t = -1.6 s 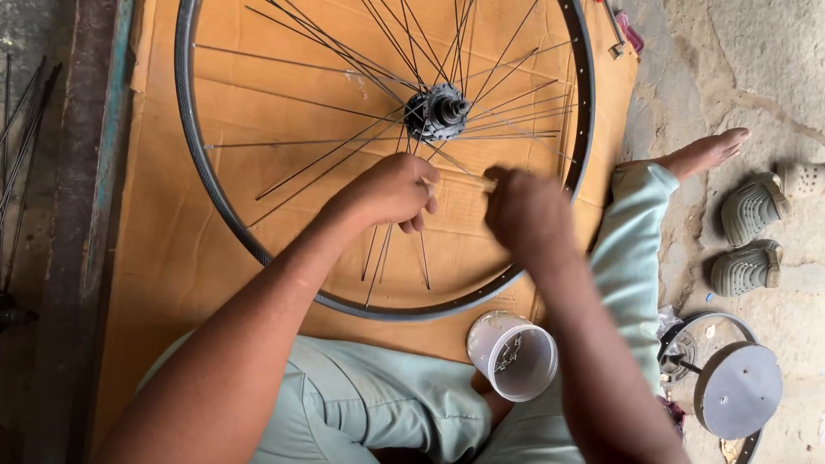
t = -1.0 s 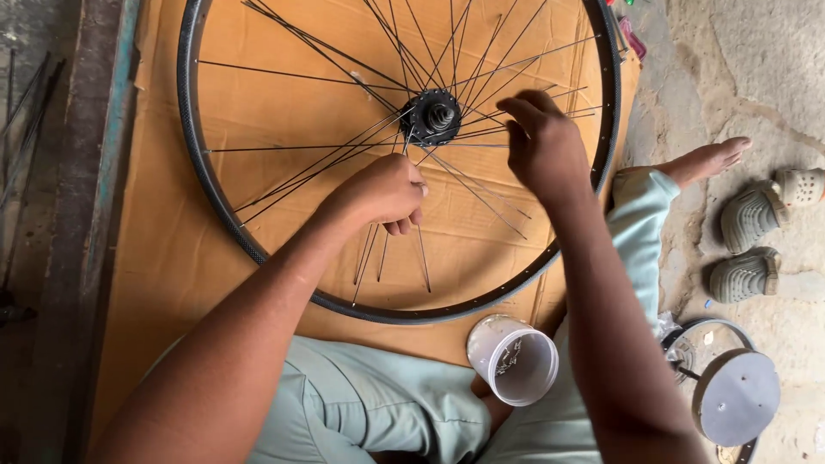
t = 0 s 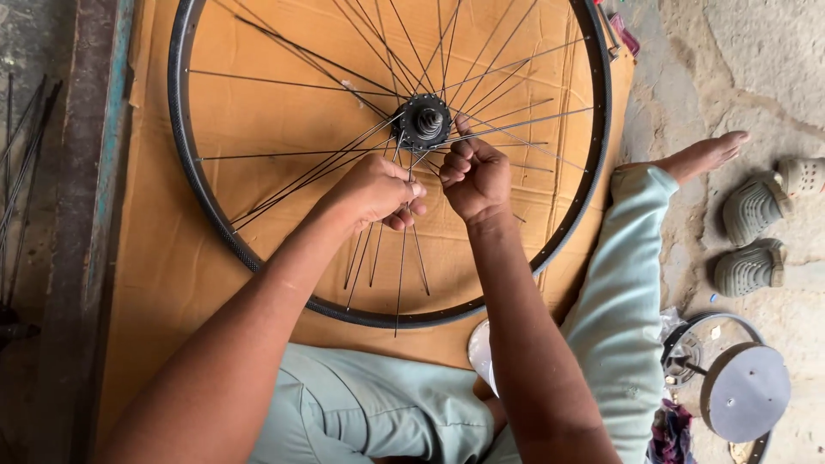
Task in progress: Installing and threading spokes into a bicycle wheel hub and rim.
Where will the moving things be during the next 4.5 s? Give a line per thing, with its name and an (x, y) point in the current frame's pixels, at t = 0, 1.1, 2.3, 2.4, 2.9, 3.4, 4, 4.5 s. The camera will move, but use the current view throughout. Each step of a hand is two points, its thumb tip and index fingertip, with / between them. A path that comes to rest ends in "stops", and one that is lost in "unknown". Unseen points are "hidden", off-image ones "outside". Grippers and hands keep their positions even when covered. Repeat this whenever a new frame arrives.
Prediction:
black spoked bicycle wheel: (406, 116) (396, 129) (406, 127) (401, 130) (390, 126) (384, 125) (378, 127) (387, 125)
small translucent plastic tub: (482, 353) (482, 353) (516, 337) (522, 330) (489, 319) stops
left hand: (421, 187)/(422, 197) (459, 280)/(468, 281) (453, 276)/(460, 280) (453, 286)/(460, 290) (491, 286)/(495, 296) (496, 276)/(498, 285) (489, 288)/(495, 295) (494, 294)/(482, 306)
right hand: (469, 139)/(466, 122) (520, 392)/(511, 379) (512, 349)/(522, 344) (516, 340)/(529, 340) (536, 349)/(531, 339) (514, 309)/(525, 301) (499, 307)/(503, 302) (519, 312)/(534, 298)

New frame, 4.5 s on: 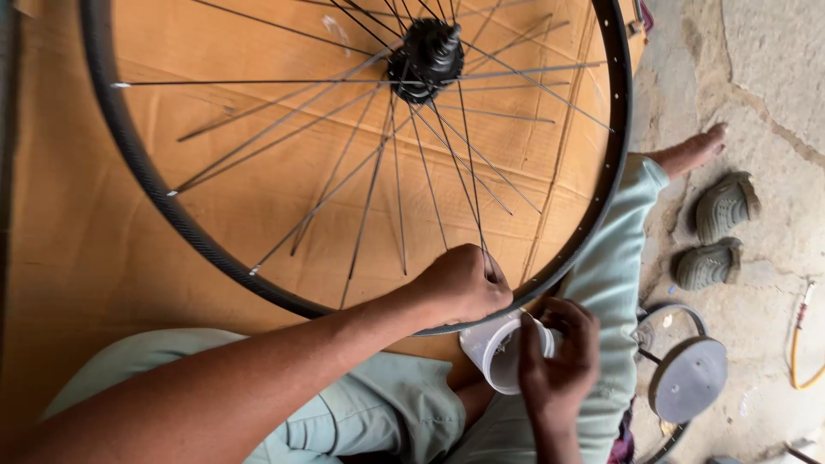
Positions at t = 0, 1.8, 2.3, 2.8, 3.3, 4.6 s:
black spoked bicycle wheel: (393, 62) (413, 70) (417, 71) (421, 70) (419, 76) (426, 71)
left hand: (501, 292)/(484, 304) (507, 305)/(500, 316) (513, 303)/(505, 317) (514, 303)/(506, 317) (517, 307)/(501, 324) (504, 311)/(488, 322)

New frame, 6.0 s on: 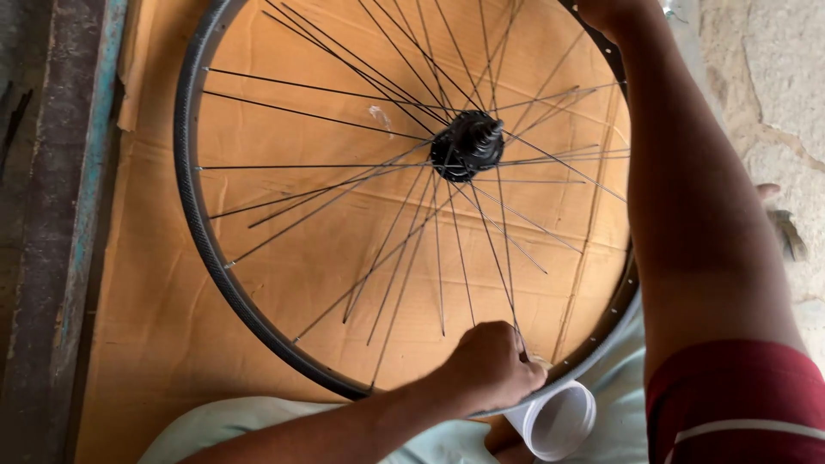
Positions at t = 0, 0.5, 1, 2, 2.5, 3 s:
black spoked bicycle wheel: (441, 152) (454, 148) (449, 144) (452, 146) (454, 135) (459, 127)
left hand: (538, 372)/(515, 379) (530, 370)/(523, 377) (532, 366)/(526, 374) (530, 370)/(528, 374) (536, 361)/(530, 359) (539, 351)/(526, 348)

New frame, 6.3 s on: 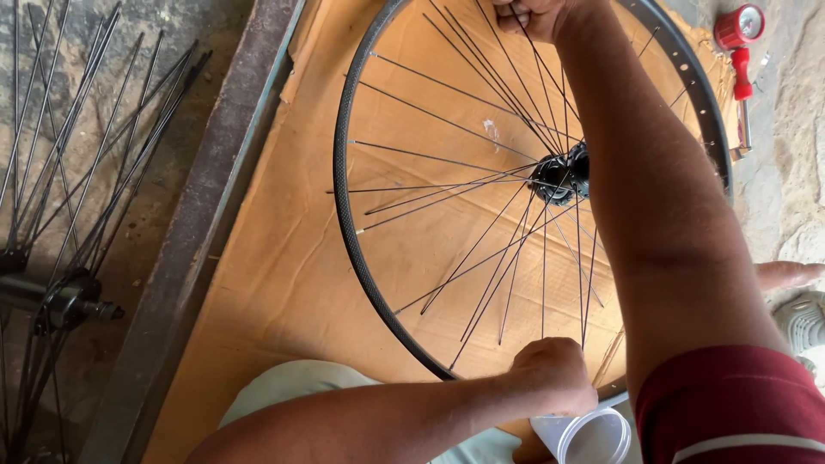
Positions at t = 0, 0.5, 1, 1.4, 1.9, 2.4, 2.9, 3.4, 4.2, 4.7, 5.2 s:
black spoked bicycle wheel: (541, 180) (545, 181) (536, 179) (535, 177) (546, 148) (552, 134) (538, 133) (519, 131) stops
small translucent plastic tub: (585, 437) (585, 437) (585, 437) (585, 437) (585, 437) (585, 437) (571, 395) (574, 376) stops
left hand: (559, 406)/(542, 385) (567, 403)/(548, 389) (559, 399)/(544, 382) (581, 389)/(554, 373) (593, 369)/(563, 374) (609, 337)/(588, 322) (586, 320)/(565, 318) (605, 312)/(583, 318) stops

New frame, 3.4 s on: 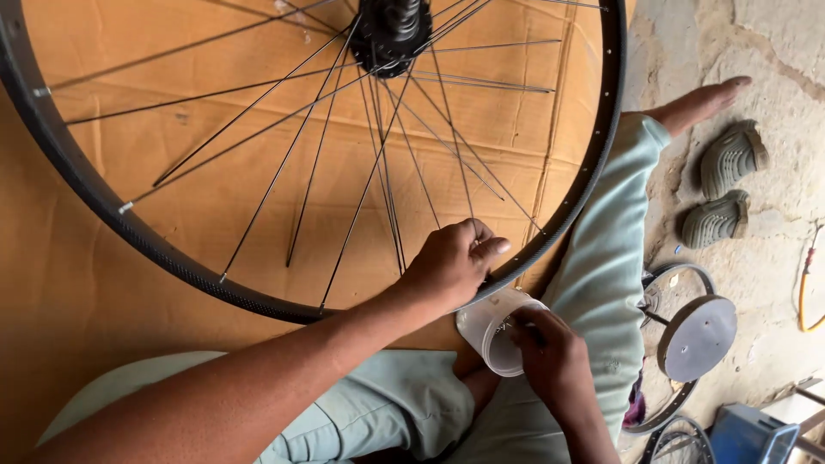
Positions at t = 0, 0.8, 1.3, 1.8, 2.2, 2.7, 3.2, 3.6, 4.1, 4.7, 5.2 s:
black spoked bicycle wheel: (351, 36) (350, 31) (354, 34) (357, 35) (355, 31) (356, 28) (358, 26) (367, 33) (388, 46) (448, 110) (461, 81)
left hand: (504, 242)/(487, 253) (505, 245)/(492, 256) (504, 246)/(493, 257) (503, 246)/(489, 258) (488, 260)/(481, 248) (496, 281)/(476, 275) (482, 289)/(469, 274) (495, 287)/(473, 276) (516, 303)/(474, 307) (457, 330)/(450, 319) (448, 183)/(458, 159)
right hand: (515, 331)/(513, 318) (497, 298)/(507, 289) (491, 297)/(507, 290) (489, 294)/(509, 287) (489, 293)/(493, 282) (491, 294)/(497, 285) (485, 296)/(492, 284) (479, 301)/(487, 288) (488, 320)/(494, 311) (492, 378)/(491, 355) (409, 389)/(409, 381)

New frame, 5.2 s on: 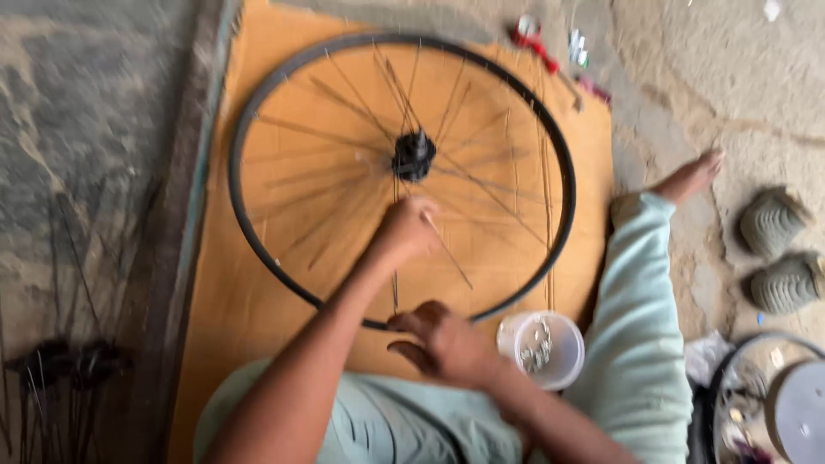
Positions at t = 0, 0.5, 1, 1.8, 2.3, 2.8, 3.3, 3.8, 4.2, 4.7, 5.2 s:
black spoked bicycle wheel: (406, 168) (402, 170) (396, 174) (392, 170) (390, 176) (391, 180) (389, 176) (398, 168) (391, 168) (389, 166) (373, 161)
small translucent plastic tub: (541, 348) (541, 348) (541, 348) (541, 348) (541, 348) (541, 348) (536, 346) (535, 351) (525, 345) (511, 339) (499, 352)
left hand: (425, 225)/(431, 214) (414, 203)/(421, 213) (415, 204)/(424, 216) (407, 192)/(408, 213) (411, 196)/(414, 215) (474, 279)/(467, 280) (460, 271)/(459, 258) (486, 285)/(498, 273) (503, 281)/(513, 273) (505, 258)/(507, 267) (488, 246)/(491, 256)
right hand: (410, 338)/(405, 325) (445, 201)/(449, 201) (427, 222)/(432, 214) (448, 166)/(437, 162) (401, 275)/(398, 227) (547, 343)/(540, 336) (532, 352)/(530, 338) (517, 354)/(516, 345) (506, 355)/(504, 342) (509, 360)/(503, 348) (513, 270)/(514, 267)

